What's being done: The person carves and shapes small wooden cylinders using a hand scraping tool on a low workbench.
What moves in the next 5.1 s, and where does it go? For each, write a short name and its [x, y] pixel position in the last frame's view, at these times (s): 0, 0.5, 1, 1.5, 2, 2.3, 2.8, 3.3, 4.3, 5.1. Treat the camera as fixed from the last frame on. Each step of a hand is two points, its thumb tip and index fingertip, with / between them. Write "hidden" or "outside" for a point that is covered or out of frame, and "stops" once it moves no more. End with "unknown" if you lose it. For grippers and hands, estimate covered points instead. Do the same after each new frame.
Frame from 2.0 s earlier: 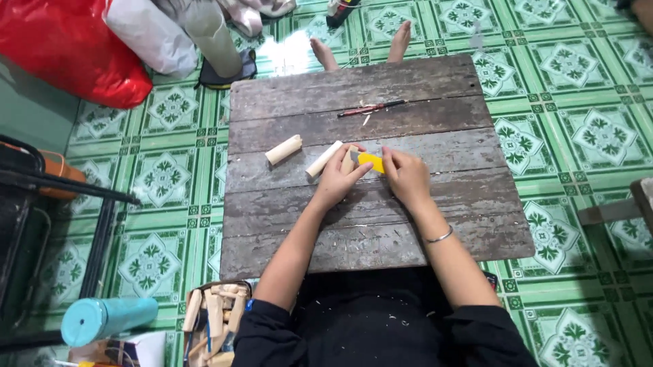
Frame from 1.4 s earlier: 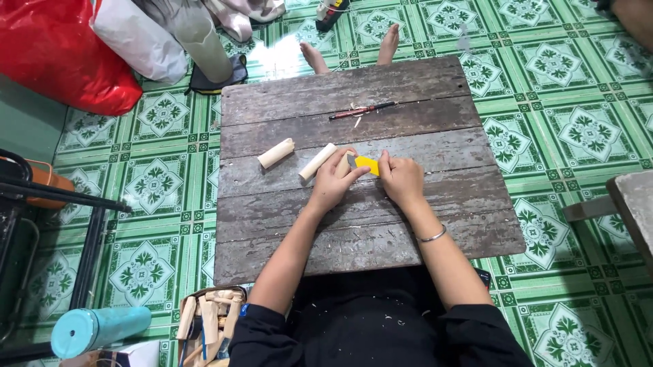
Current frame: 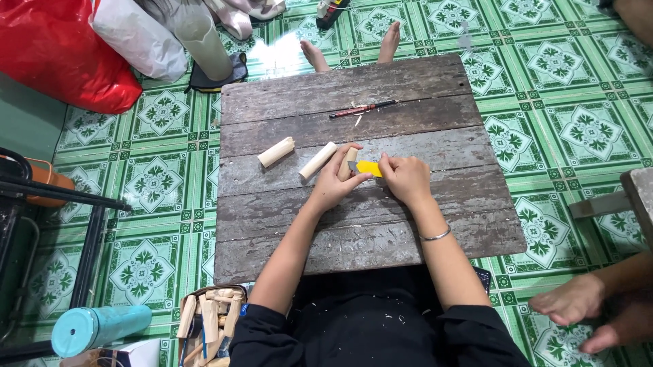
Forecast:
yellow utility knife: [369, 168] [370, 163] [371, 164] [390, 144] [371, 166] stops
left hand: [371, 178]/[361, 150] [371, 170]/[360, 152] [371, 170]/[361, 155] [340, 148]/[353, 148] [357, 165]/[355, 138] [358, 165]/[355, 140] [359, 167]/[356, 139] [356, 163]/[355, 143] [359, 166]/[356, 141] [360, 166]/[358, 151]
right hand: [384, 156]/[395, 181] [385, 153]/[393, 181] [387, 153]/[393, 179] [383, 147]/[389, 148] [367, 170]/[375, 165] stops

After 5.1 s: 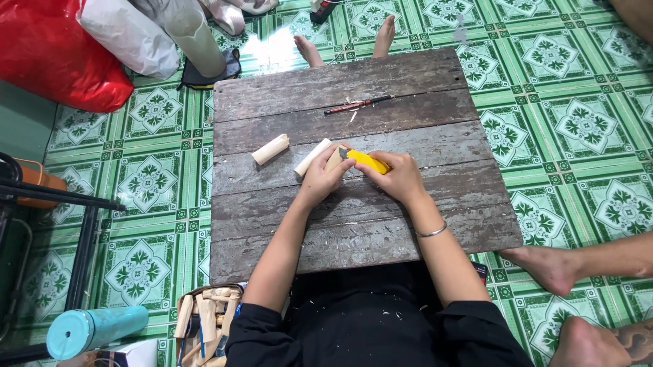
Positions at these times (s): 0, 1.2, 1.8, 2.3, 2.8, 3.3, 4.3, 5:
yellow utility knife: [366, 161] [366, 162] [363, 159] [362, 159] [374, 147] [360, 162] stops
left hand: [354, 162]/[352, 147] [356, 161]/[348, 159] [352, 158]/[346, 153] [351, 156]/[345, 150] [336, 152]/[343, 147] [359, 171]/[352, 153] [364, 165]/[351, 165] [363, 170]/[349, 155]
right hand: [363, 166]/[367, 158] [363, 167]/[368, 158] [360, 165]/[367, 156] [359, 165]/[367, 157] [373, 148]/[377, 154] [368, 156]/[379, 172] stops

